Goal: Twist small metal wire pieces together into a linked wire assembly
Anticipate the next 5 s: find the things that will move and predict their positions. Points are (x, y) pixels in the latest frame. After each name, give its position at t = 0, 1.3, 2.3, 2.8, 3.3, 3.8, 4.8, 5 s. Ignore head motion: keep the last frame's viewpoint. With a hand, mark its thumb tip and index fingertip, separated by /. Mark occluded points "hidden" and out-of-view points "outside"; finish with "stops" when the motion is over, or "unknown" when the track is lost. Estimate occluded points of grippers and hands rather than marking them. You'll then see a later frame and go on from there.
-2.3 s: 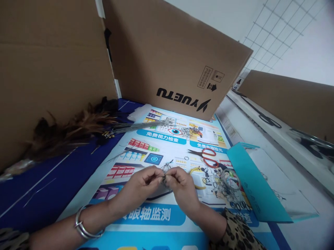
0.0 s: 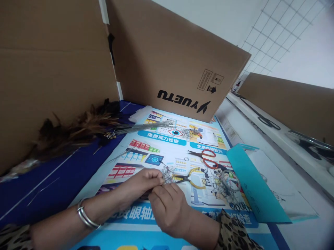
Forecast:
silver linked wire assembly: (167, 176) (164, 173) (161, 186) (159, 193) (161, 197) (165, 184) (164, 179) (164, 178)
left hand: (166, 179)/(160, 185) (159, 180)/(161, 184) (160, 184)/(159, 186) (159, 188)/(158, 187) (161, 193)/(159, 193) (157, 185)/(160, 190) (159, 180)/(161, 183) (159, 181)/(160, 185)
right hand: (155, 200)/(150, 198) (166, 183)/(161, 182) (166, 186)/(161, 188) (166, 190)/(160, 190) (165, 191)/(167, 192) (167, 184)/(172, 187) (168, 185)/(166, 183) (169, 184)/(166, 184)

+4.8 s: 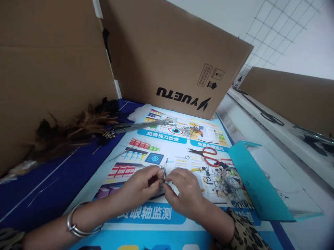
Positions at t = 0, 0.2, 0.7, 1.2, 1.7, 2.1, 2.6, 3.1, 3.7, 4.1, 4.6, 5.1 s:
left hand: (158, 180)/(160, 183) (159, 181)/(160, 184) (163, 183)/(159, 187) (166, 177)/(159, 186) (166, 176)/(159, 185) (166, 175)/(164, 185) (166, 177)/(164, 185) (163, 182)/(163, 184) (158, 189)/(161, 193) (160, 183)/(160, 188) stops
right hand: (168, 185)/(166, 182) (169, 184)/(166, 183) (170, 184)/(168, 187) (171, 183)/(165, 180) (169, 184)/(163, 179) (168, 184)/(165, 179) (171, 180)/(168, 181) (172, 179)/(170, 183) (191, 163)/(188, 167) (183, 169)/(180, 174) (174, 177)/(172, 181) (184, 167)/(184, 173)

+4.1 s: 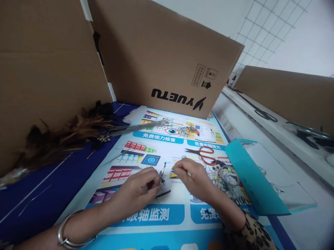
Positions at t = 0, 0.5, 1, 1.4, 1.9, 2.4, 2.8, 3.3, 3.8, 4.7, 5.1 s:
silver linked wire assembly: (162, 181) (162, 181) (163, 181) (156, 179) (156, 182) (159, 177) (159, 177) (160, 177) (160, 176) (160, 175) (160, 173)
left hand: (155, 184)/(156, 189) (154, 186)/(155, 191) (156, 186)/(156, 190) (155, 174)/(151, 176) (154, 177)/(154, 178) (156, 174)/(158, 173) (156, 173)/(158, 172) (155, 173)/(157, 176) (152, 171)/(155, 172) (152, 166)/(154, 166) (151, 164)/(153, 168)
right hand: (178, 169)/(176, 174) (169, 177)/(168, 181) (179, 167)/(179, 172) (165, 184)/(164, 174) (161, 184)/(160, 176) (166, 174)/(165, 170) (165, 175)/(165, 169) (167, 174)/(167, 168) (168, 174)/(169, 170) (174, 172)/(172, 168) (171, 173)/(173, 164)

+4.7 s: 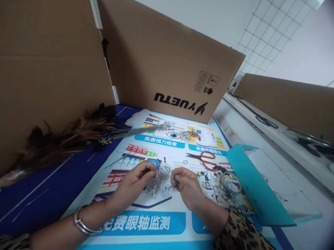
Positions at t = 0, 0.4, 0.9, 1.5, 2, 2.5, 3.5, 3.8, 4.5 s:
right hand: (176, 177)/(175, 174) (173, 179)/(175, 169) (168, 183)/(175, 170) (168, 186)/(174, 169) (168, 188)/(173, 169) (171, 181)/(176, 170) (169, 181)/(172, 174) (168, 183)/(171, 180) (171, 181)/(174, 177)

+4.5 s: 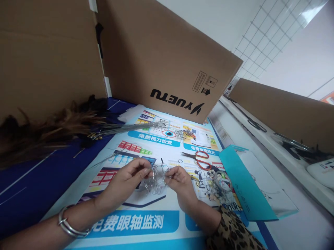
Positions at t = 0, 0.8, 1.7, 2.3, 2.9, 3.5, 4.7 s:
left hand: (149, 168)/(150, 168) (150, 169)/(151, 169) (152, 167)/(152, 167) (152, 171)/(151, 170) (146, 180)/(146, 179) (145, 179)/(145, 181) (147, 176)/(147, 171)
right hand: (166, 180)/(170, 175) (170, 179)/(168, 175) (169, 183)/(167, 185) (170, 178)/(168, 180) stops

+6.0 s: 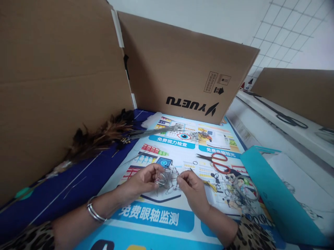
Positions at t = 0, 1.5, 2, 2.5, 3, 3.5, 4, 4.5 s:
left hand: (161, 186)/(163, 172) (166, 186)/(167, 180) (166, 194)/(174, 186) (166, 189)/(166, 186) (160, 179)/(162, 179) (164, 183)/(171, 182) (163, 182)/(164, 183) (163, 176)/(161, 175)
right hand: (180, 179)/(180, 180) (173, 187)/(174, 186) (174, 186)/(176, 187) (172, 187)/(174, 189) (173, 186)/(174, 187) stops

